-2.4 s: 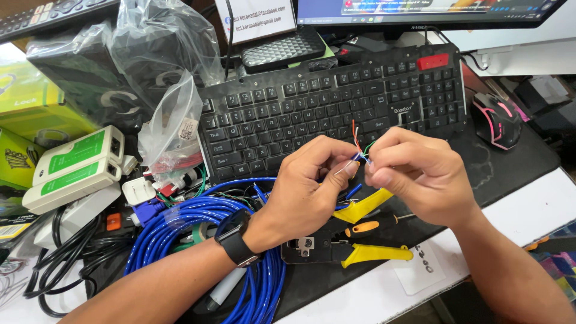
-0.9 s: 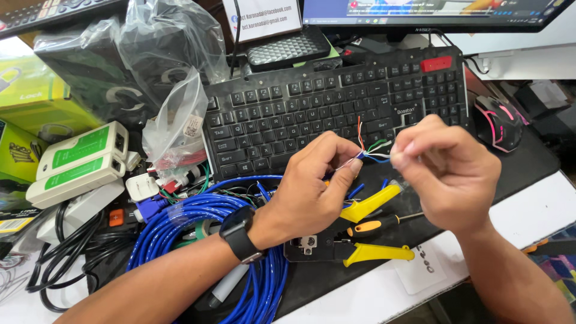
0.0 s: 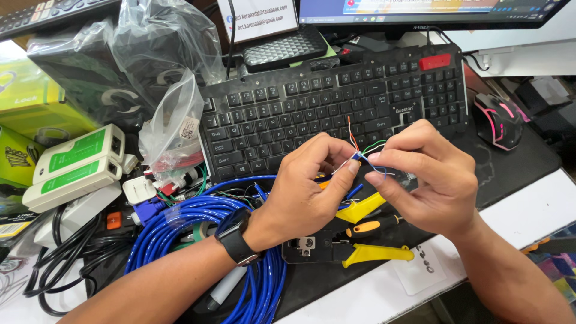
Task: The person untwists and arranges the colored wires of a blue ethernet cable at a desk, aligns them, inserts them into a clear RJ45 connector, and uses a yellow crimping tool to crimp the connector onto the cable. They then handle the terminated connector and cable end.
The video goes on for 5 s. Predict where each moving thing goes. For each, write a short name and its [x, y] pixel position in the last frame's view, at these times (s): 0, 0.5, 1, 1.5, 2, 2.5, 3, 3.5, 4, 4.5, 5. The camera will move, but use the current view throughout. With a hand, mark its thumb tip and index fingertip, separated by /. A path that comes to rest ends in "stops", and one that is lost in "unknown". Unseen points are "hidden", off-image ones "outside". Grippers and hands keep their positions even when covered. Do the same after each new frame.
blue ethernet cable with stripped end: [357, 157] [360, 157] [333, 136] [348, 152] [357, 155] [366, 160] [370, 151] [366, 155] stops
left hand: [355, 167]/[352, 158] [356, 167]/[349, 160] [335, 144]/[329, 142] [347, 163]/[343, 155] [354, 167]/[350, 156] [360, 170]/[358, 154] [360, 174]/[360, 158] [370, 189]/[376, 173] [366, 190]/[378, 174] [366, 190]/[380, 178] [363, 190]/[367, 177]
right hand: [367, 174]/[375, 156] [376, 173]/[380, 164] [371, 171]/[391, 150] [364, 169]/[372, 159] [383, 153]/[393, 148] [354, 172]/[341, 151] [360, 171]/[353, 158] [363, 176]/[354, 161] [361, 176]/[351, 161] [360, 179]/[350, 164] [365, 178]/[350, 160]

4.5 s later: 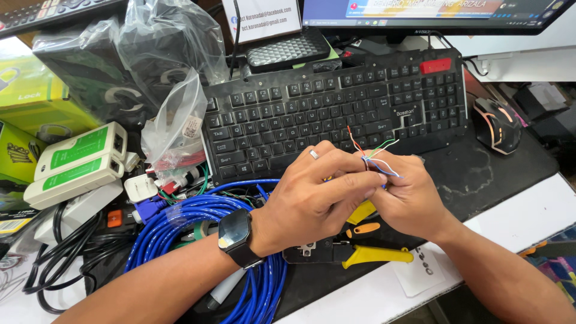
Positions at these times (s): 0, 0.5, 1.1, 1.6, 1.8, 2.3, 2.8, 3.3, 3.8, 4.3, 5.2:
blue ethernet cable with stripped end: [365, 161] [365, 160] [369, 162] [369, 160] [366, 162] [363, 161] [362, 161] [364, 162] [358, 177] [357, 177] [352, 174]
left hand: [367, 192]/[381, 180] [364, 192]/[368, 178] [344, 154]/[348, 149] [356, 174]/[354, 172] [360, 186]/[357, 182] [360, 190]/[369, 177] [360, 184]/[362, 177] [349, 170]/[358, 159] [337, 174]/[348, 168] [353, 170]/[350, 168] [346, 165]/[343, 167]
right hand: [360, 181]/[350, 166] [365, 180]/[351, 162] [359, 172]/[349, 164] [361, 170]/[353, 161] [362, 170]/[352, 163] [367, 174]/[353, 156] [359, 176]/[352, 159] [353, 174]/[350, 165] [349, 191]/[351, 182] [347, 186]/[343, 173] [348, 185]/[338, 176]

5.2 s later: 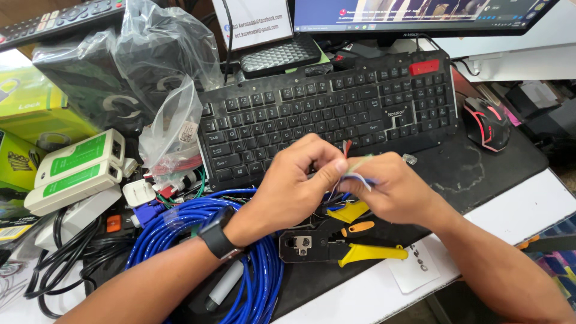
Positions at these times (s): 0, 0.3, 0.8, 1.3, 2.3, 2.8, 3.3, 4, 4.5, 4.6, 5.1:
blue ethernet cable with stripped end: [347, 175] [347, 170] [347, 164] [347, 170] [353, 175] [356, 176] [356, 179] [345, 164] [340, 158] [343, 161] [357, 175]
left hand: [340, 166]/[338, 168] [342, 167]/[343, 162] [342, 164]/[347, 160] [342, 166]/[344, 166] [349, 172]/[352, 173] [353, 178]/[357, 174] [355, 185]/[354, 181] [340, 163]/[343, 165] [334, 154]/[336, 158] [338, 160]/[343, 162] [356, 183]/[354, 181]
right hand: [344, 185]/[334, 177] [341, 182]/[331, 170] [349, 172]/[337, 166] [345, 181]/[339, 179] [375, 174]/[373, 155] [369, 161]/[378, 157] [364, 158]/[372, 154] [385, 169]/[387, 156] [354, 179]/[358, 175] [361, 190]/[351, 187] [368, 158]/[370, 157]

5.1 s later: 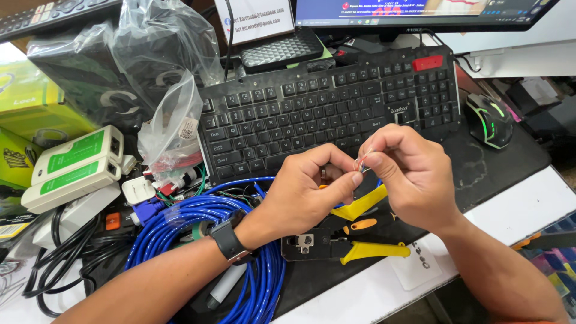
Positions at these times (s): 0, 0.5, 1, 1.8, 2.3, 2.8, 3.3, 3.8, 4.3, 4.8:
blue ethernet cable with stripped end: [359, 172] [360, 172] [352, 164] [347, 166] [344, 161] [343, 159] [345, 161] [357, 172] stops
left hand: [357, 180]/[356, 178] [360, 180]/[356, 175] [353, 168]/[350, 166] [350, 163]/[346, 169] [341, 158]/[344, 160] [339, 158]/[347, 160] [340, 157]/[347, 158] [357, 179]/[354, 171] [358, 185]/[356, 177] [355, 181]/[350, 176]
right hand: [370, 155]/[371, 154] [369, 154]/[373, 154] [373, 161]/[376, 139] [359, 192]/[352, 179] [372, 167]/[370, 179] [362, 176]/[376, 184] [354, 173]/[355, 166] [363, 169]/[368, 163] stops

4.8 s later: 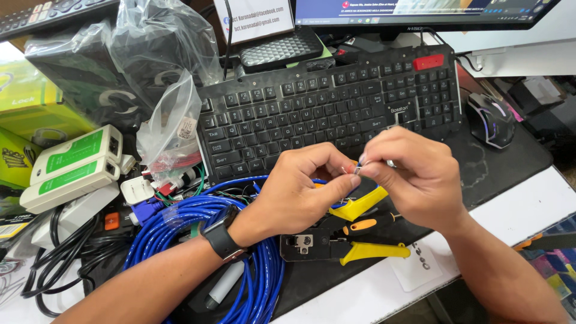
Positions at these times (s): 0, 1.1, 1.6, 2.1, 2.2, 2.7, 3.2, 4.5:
blue ethernet cable with stripped end: [356, 174] [361, 173] [351, 161] [348, 157] [346, 157] [343, 156] [343, 156] [354, 163]
left hand: [355, 181]/[350, 176] [358, 180]/[357, 174] [349, 160]/[352, 165] [346, 153]/[348, 157] [342, 152]/[346, 158] [338, 149]/[344, 153] [339, 150]/[345, 154] [354, 165]/[353, 168]
right hand: [364, 166]/[369, 159] [382, 163]/[391, 181] [360, 181]/[350, 178] [365, 155]/[364, 154] [365, 157]/[363, 158] [381, 161]/[366, 155] [376, 165]/[369, 163] [365, 153]/[374, 153]

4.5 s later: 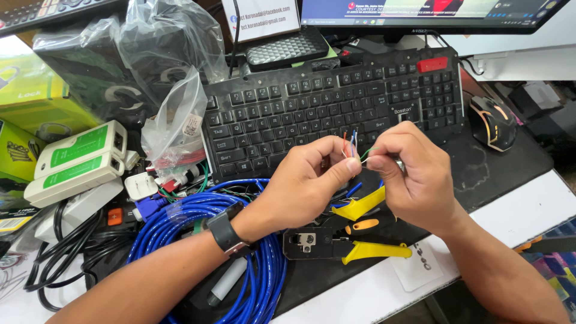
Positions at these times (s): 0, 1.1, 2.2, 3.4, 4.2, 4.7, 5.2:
left hand: [357, 165]/[355, 169] [354, 162]/[353, 166] [352, 165]/[345, 171] [358, 174]/[347, 171] [362, 179]/[352, 173] [362, 174]/[352, 175] [361, 171]/[359, 161]
right hand: [368, 153]/[377, 154] [363, 175]/[365, 179] [401, 176]/[375, 181] [363, 154]/[359, 154] [352, 185]/[353, 156] [374, 159]/[360, 140] [359, 167]/[366, 163]

